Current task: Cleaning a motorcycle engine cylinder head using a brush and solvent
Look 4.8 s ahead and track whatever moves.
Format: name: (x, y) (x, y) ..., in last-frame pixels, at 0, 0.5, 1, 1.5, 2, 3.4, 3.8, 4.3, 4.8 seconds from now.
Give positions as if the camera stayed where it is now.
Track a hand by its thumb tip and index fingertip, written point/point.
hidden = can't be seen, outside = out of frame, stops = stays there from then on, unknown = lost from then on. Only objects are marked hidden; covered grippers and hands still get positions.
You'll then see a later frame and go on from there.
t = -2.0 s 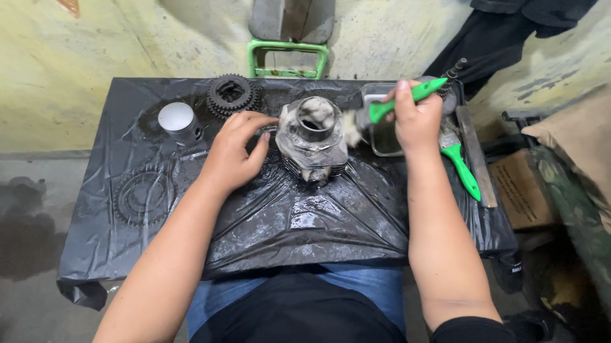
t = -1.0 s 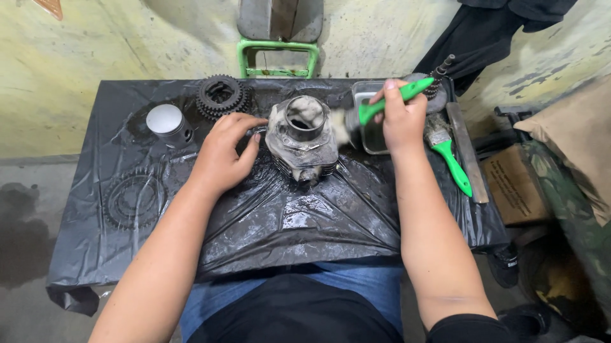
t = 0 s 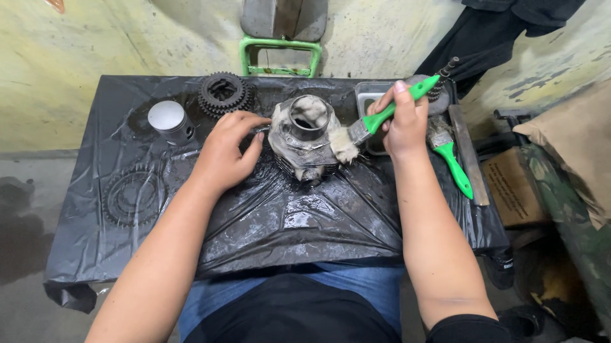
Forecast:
green-handled paintbrush: (384, 115) (365, 96) (382, 109) (357, 127) (376, 125) (313, 137) (274, 104) (256, 97) (256, 86)
left hand: (262, 135)/(269, 122) (261, 134)/(267, 122) (262, 134)/(268, 121) (261, 134)/(267, 122) (261, 133)/(268, 123) (231, 124)/(256, 109) (228, 120)/(248, 104) (228, 126)/(242, 105) (230, 125)/(246, 105)
right hand: (398, 80)/(378, 107) (375, 82)/(361, 91) (396, 81)/(373, 104) (363, 97)/(350, 120) (383, 96)/(369, 118) (306, 122)/(312, 131) (256, 86)/(277, 98) (234, 83)/(270, 92) (239, 67)/(268, 81)

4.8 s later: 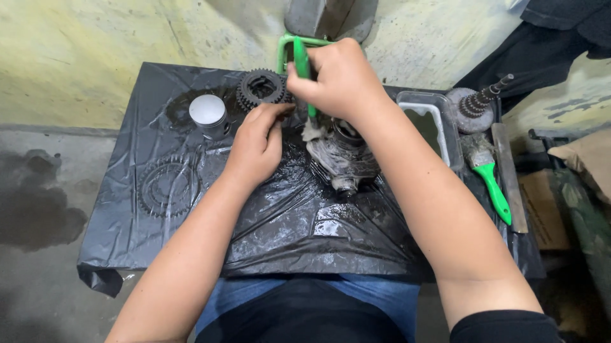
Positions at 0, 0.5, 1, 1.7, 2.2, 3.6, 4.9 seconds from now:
green-handled paintbrush: (306, 90) (303, 84) (299, 85) (305, 129) (302, 136) (383, 162) (425, 153)
left hand: (274, 126)/(292, 108) (277, 124)/(291, 108) (277, 127)/(291, 108) (283, 124)/(291, 110) (280, 129)/(292, 111) (288, 126)/(300, 115) (290, 127)/(302, 119)
right hand: (292, 69)/(319, 86) (290, 73)/(309, 78) (283, 76)/(305, 77) (285, 117)/(312, 124) (276, 137)/(309, 134) (376, 144)/(386, 166) (440, 131)/(419, 153)

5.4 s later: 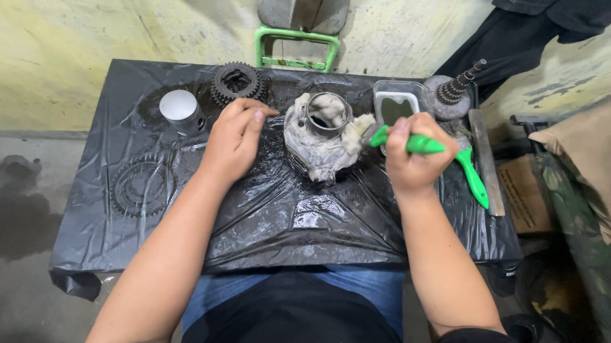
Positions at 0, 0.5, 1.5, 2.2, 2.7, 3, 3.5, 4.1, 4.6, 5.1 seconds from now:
green-handled paintbrush: (393, 137) (389, 152) (398, 136) (411, 136) (409, 133) (400, 139) (386, 153) (395, 150) (393, 138) (395, 142)
left hand: (260, 114)/(274, 113) (239, 106)/(275, 119) (241, 111)/(266, 101) (270, 118)/(272, 110) (285, 141)/(278, 101) (301, 169)/(291, 102) (305, 180)/(294, 104) (309, 189)/(296, 99) stops
right hand: (401, 118)/(396, 143) (394, 130)/(383, 153) (411, 114)/(400, 138) (435, 113)/(411, 133) (432, 113)/(407, 130) (417, 117)/(400, 136) (398, 136)/(388, 154) (365, 143)/(374, 141) (374, 125)/(371, 140) (385, 123)/(375, 136)

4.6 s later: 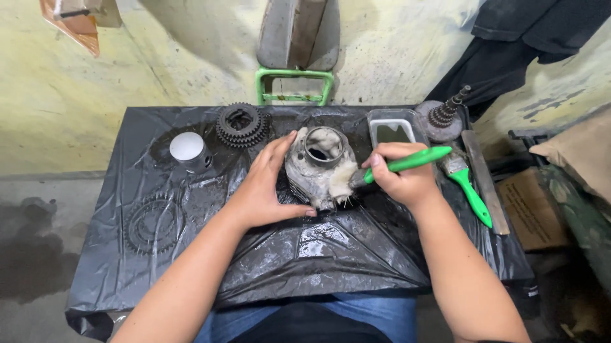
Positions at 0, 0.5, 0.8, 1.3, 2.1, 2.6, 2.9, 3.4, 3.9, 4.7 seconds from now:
green-handled paintbrush: (388, 167) (390, 170) (387, 178) (389, 176) (394, 167) (392, 172) (395, 164) (396, 166) (401, 168) (402, 163)
right hand: (368, 155)/(368, 169) (379, 154)/(371, 165) (373, 161)/(367, 175) (375, 161)/(367, 175) (389, 147)/(380, 161) (382, 154)/(378, 168) (388, 144)/(378, 157) (389, 145)/(379, 156) (390, 147)/(380, 158) (394, 143)/(381, 154)

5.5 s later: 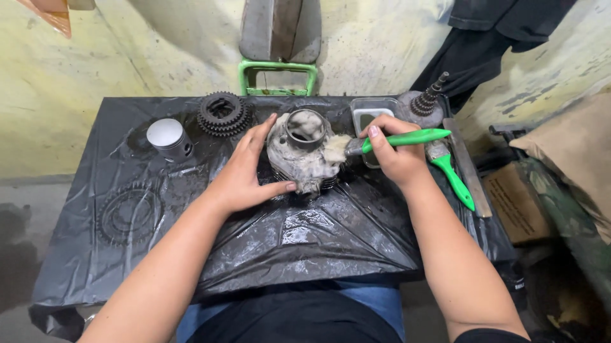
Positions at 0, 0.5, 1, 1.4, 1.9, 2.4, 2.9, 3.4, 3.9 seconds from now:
green-handled paintbrush: (384, 142) (397, 126) (376, 124) (353, 124) (342, 122) (341, 128) (342, 137) (347, 141) (377, 123)
finned metal engine cylinder head: (303, 152) (303, 152) (303, 152) (303, 152) (304, 157) (302, 170) (303, 184) (304, 189) (304, 191)
left hand: (294, 192)/(275, 116) (286, 172)/(274, 113) (282, 166)/(274, 114) (286, 172)/(272, 113) (280, 160)/(271, 110) (273, 162)/(271, 115) (273, 158)/(272, 121) (270, 156)/(273, 128) (274, 160)/(275, 131)
right hand: (371, 125)/(361, 137) (404, 107)/(371, 112) (370, 108)/(353, 109) (344, 127)/(340, 107) (336, 123)/(327, 110) (339, 126)/(326, 117) (339, 133)/(323, 128) (342, 136)/(327, 131) (369, 113)/(351, 107)

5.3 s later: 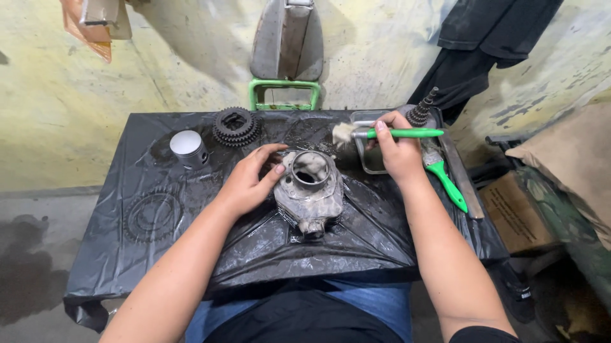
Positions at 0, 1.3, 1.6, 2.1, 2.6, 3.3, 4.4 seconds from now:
green-handled paintbrush: (387, 133) (379, 138) (378, 138) (380, 141) (375, 144) stops
left hand: (282, 164)/(285, 144) (282, 157)/(287, 140) (273, 176)/(282, 139) (271, 155)/(287, 146) (274, 156)/(286, 150) (277, 159)/(286, 154) (277, 159)/(285, 157)
right hand: (379, 122)/(372, 125) (375, 128)/(364, 133) (371, 129)/(362, 134) (372, 130)/(363, 138) (367, 133)/(358, 143) (366, 135)/(356, 148) (365, 133)/(358, 144)

